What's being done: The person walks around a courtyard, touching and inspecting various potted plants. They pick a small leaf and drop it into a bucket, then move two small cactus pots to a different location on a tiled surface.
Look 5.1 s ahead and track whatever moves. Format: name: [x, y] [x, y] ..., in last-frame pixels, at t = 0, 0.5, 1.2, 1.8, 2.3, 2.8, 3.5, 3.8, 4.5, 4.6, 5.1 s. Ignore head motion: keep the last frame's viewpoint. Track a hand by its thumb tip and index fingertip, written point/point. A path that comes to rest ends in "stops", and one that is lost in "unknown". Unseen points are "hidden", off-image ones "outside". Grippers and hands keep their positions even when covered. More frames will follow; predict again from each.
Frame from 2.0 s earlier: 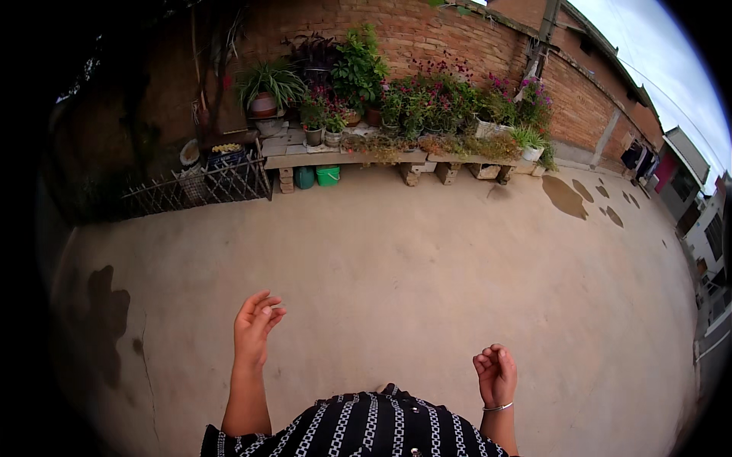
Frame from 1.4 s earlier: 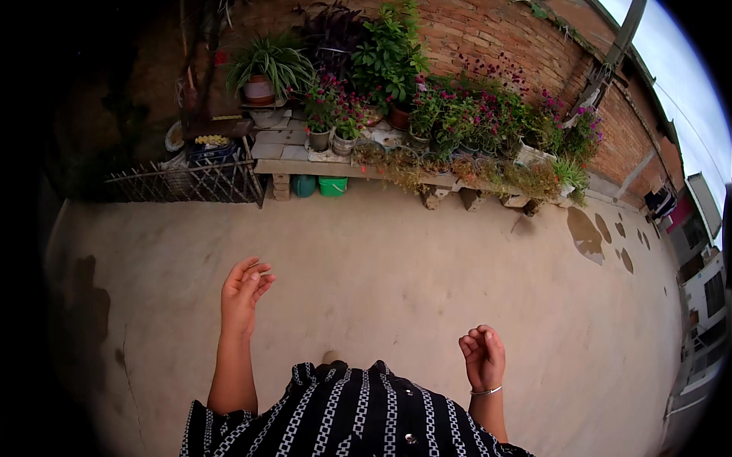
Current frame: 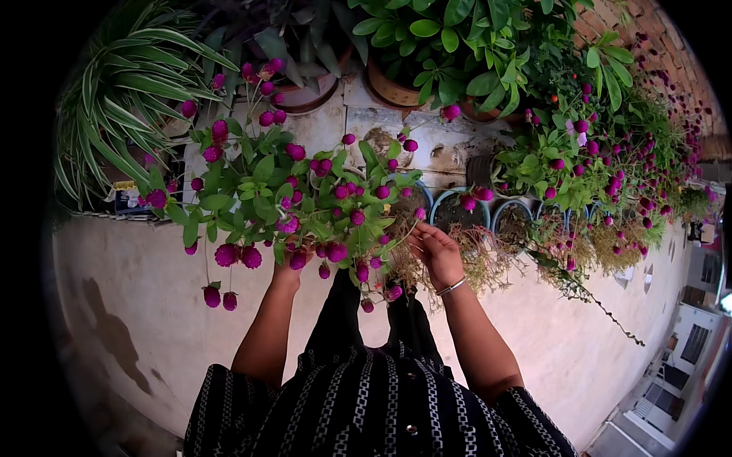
small white pot of magenta globe flowers: [349, 210] [349, 210] [340, 196] [356, 171] [436, 168] [440, 172] [476, 169] stops
gray-white pot of magenta globe flowers: [278, 189] [278, 189] [278, 189] [278, 189] [278, 189] [278, 189] [282, 180] [288, 174] [372, 163] [384, 163] [403, 169]
left hand: [308, 241]/[306, 229] [275, 219]/[275, 211] [297, 217]/[295, 210] [327, 182]/[323, 173] [419, 165]/[414, 149] [418, 178]/[415, 162] [243, 240]/[244, 233] [258, 222]/[258, 215] [341, 160]/[337, 154] [343, 159]/[339, 152] [358, 161]/[353, 154]
right hand: [426, 235]/[419, 225] [387, 206]/[382, 193] [368, 207]/[368, 193] [374, 172]/[378, 167] [477, 172]/[470, 166] [481, 188]/[478, 182] [311, 197]/[312, 190] [315, 186]/[317, 181] [408, 181]/[417, 174] [411, 181]/[420, 175] [413, 214]/[421, 209]

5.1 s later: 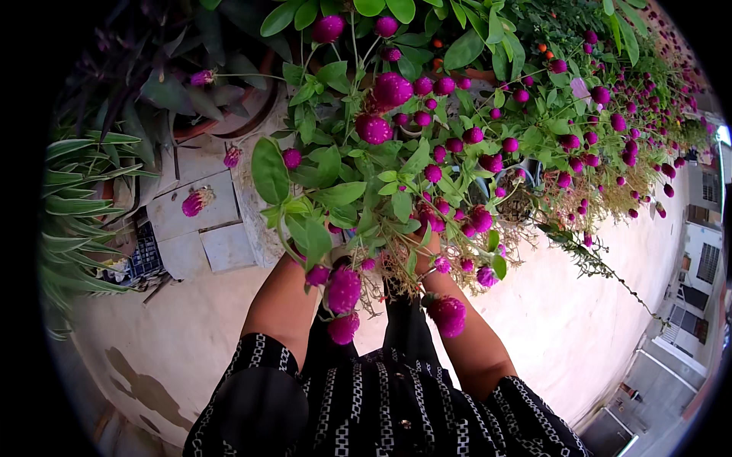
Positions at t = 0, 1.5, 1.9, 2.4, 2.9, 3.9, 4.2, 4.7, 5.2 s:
left hand: [324, 173]/[318, 164] outside outside outside outside outside outside outside outside
right hand: [402, 222]/[409, 213] outside outside outside outside outside outside stops

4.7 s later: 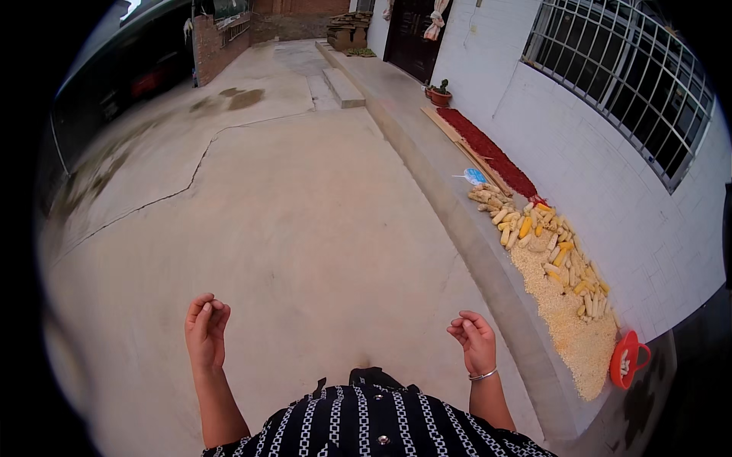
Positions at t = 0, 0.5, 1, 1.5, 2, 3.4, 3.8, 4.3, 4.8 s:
left hand: [205, 305]/[208, 297] [216, 165]/[218, 162] [273, 88]/[275, 87] [289, 69]/[290, 69] [310, 56]/[311, 56] [378, 45]/[380, 46] [396, 47]/[398, 48] [416, 77]/[417, 79] [424, 90]/[425, 92]
right hand: [466, 321]/[460, 315] [383, 148]/[379, 147] [378, 112]/[376, 111] [372, 76]/[371, 76] [375, 66]/[374, 66] [396, 58]/[396, 59] [405, 55]/[406, 55] [413, 72]/[414, 73] [418, 79]/[418, 81]

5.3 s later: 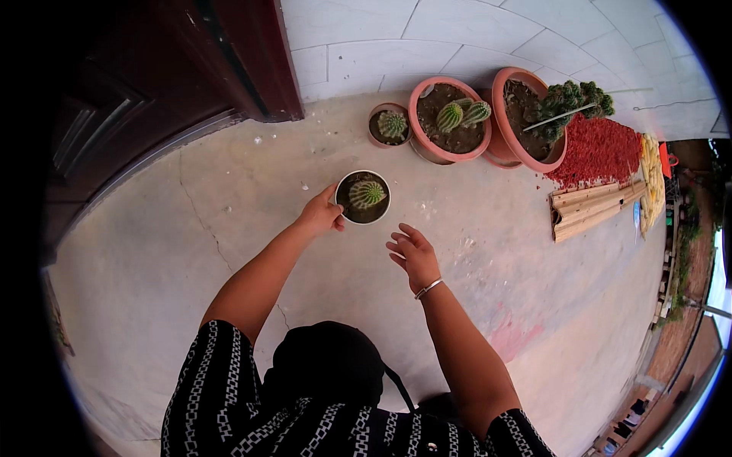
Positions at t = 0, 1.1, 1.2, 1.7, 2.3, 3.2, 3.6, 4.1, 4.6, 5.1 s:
white pot with tall cactus: [363, 197] [410, 267] [422, 283] [427, 280] [333, 214] [595, 368] [639, 418] [652, 409] [666, 357] [668, 316]
small brown pot with round cactus: [389, 126] [382, 172] [378, 170] [378, 170] [385, 172] [579, 383] [633, 444] [636, 430] [660, 375] [672, 331]
left hand: [340, 206]/[338, 184] [367, 200]/[368, 196] [378, 240]/[377, 238] [412, 263]/[407, 256] [317, 228]/[320, 205] [605, 383]/[588, 343] [652, 415]/[648, 399] [661, 408]/[651, 398] [673, 356]/[665, 351] [675, 316]/[668, 312]
right hand: [401, 240]/[400, 228] [422, 287]/[421, 274] [429, 305]/[430, 291] [438, 294]/[431, 293] [392, 192]/[390, 183] [582, 403]/[587, 385] outside/[635, 445] [632, 444]/[634, 434] [658, 387]/[659, 380] [672, 341]/[672, 336]

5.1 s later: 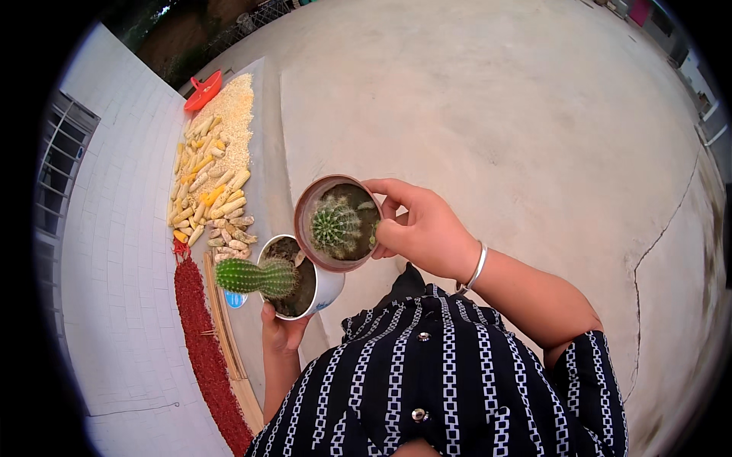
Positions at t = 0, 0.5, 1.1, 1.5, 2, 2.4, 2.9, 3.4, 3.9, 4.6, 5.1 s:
white pot with tall cactus: [293, 276] [294, 142] [303, 69] [317, 45] [304, 33] [315, 8] outside outside outside stops
small brown pot with round cactus: [337, 223] [341, 102] [340, 39] [350, 41] [329, 20] [335, 4] outside outside outside stops
left hand: [265, 303]/[289, 269] [265, 153]/[291, 143] [288, 75]/[300, 79] [309, 47]/[315, 51] [299, 34]/[301, 39] [309, 8]/[313, 13] outside/[310, 1] outside outside stops
right hand: [384, 229]/[362, 196] [369, 101]/[364, 90] [358, 32]/[350, 35] [361, 38]/[357, 38] [337, 16]/[333, 17] [341, 2]/[339, 2] outside outside outside stops

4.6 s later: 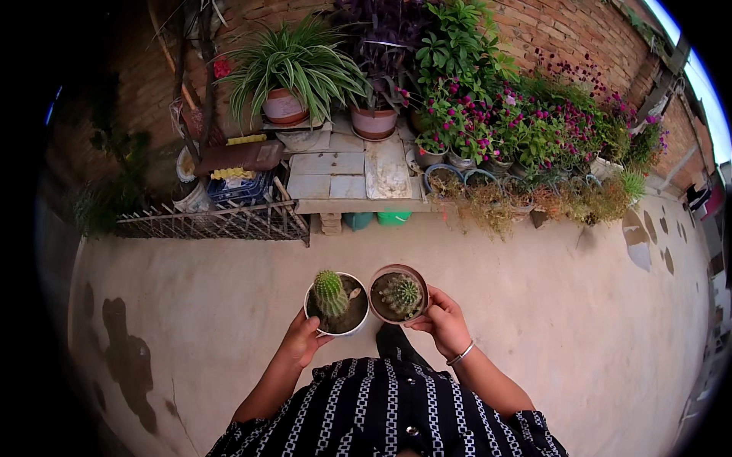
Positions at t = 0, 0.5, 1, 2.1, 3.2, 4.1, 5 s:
white pot with tall cactus: [336, 303] [346, 178] [363, 153] [368, 139] stops
small brown pot with round cactus: [398, 295] [385, 180] [389, 154] [391, 140] stops
thin wooden stick: hidden hidden hidden [332, 113] [332, 113] [332, 112] [346, 120]
left hand: [316, 319]/[323, 298] [336, 183]/[335, 189] [357, 156]/[354, 158] [362, 139]/[359, 142] [324, 125]/[317, 118] [313, 113]/[316, 116] [336, 124]/[337, 124]
right hand: [426, 309]/[417, 289] [400, 185]/[397, 179] [398, 158]/[397, 155] [387, 156]/[387, 156] [372, 157]/[371, 157] stops

